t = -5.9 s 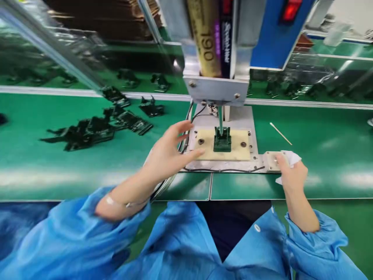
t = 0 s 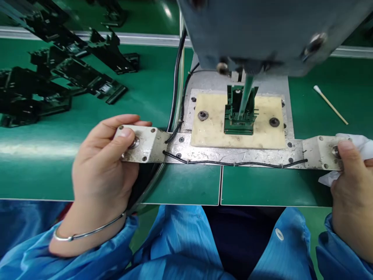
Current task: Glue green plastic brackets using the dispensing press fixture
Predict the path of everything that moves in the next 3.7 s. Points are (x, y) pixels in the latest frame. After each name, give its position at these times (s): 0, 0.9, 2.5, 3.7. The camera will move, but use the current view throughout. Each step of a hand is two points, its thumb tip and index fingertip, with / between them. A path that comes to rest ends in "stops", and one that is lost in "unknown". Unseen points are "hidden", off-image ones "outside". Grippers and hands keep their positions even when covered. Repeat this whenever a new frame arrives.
white wiping cloth: (356, 152) (348, 153) (347, 154) (350, 153)
left hand: (141, 130)/(135, 120) (139, 125)/(137, 115) (144, 125)/(115, 84) unknown
right hand: (339, 142)/(335, 140) (334, 140)/(325, 141) (329, 145)/(325, 147) (333, 140)/(321, 144)

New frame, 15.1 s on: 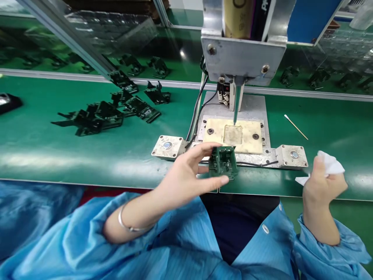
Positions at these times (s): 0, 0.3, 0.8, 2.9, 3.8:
green plastic bracket: (223, 163) (232, 196) (239, 202) (202, 64) hidden
white wiping cloth: (328, 166) (274, 230) (248, 217) (310, 170) (309, 165)
left hand: (228, 179)/(222, 147) (222, 222)/(218, 182) (226, 224)/(223, 192) unknown
right hand: (317, 160)/(314, 159) (258, 221)/(264, 234) (238, 215)/(236, 220) (301, 162)/(297, 169) (301, 158)/(293, 164)

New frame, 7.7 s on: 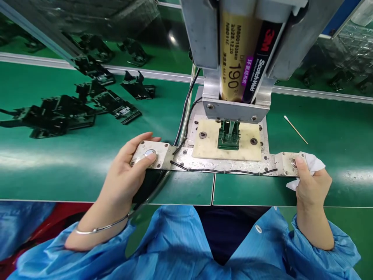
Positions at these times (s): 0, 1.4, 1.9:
green plastic bracket: (228, 135) (220, 173) outside
white wiping cloth: (310, 166) (310, 165) (236, 267)
left hand: (158, 150)/(152, 135) (227, 154)/(227, 168) (227, 246)/(229, 251)

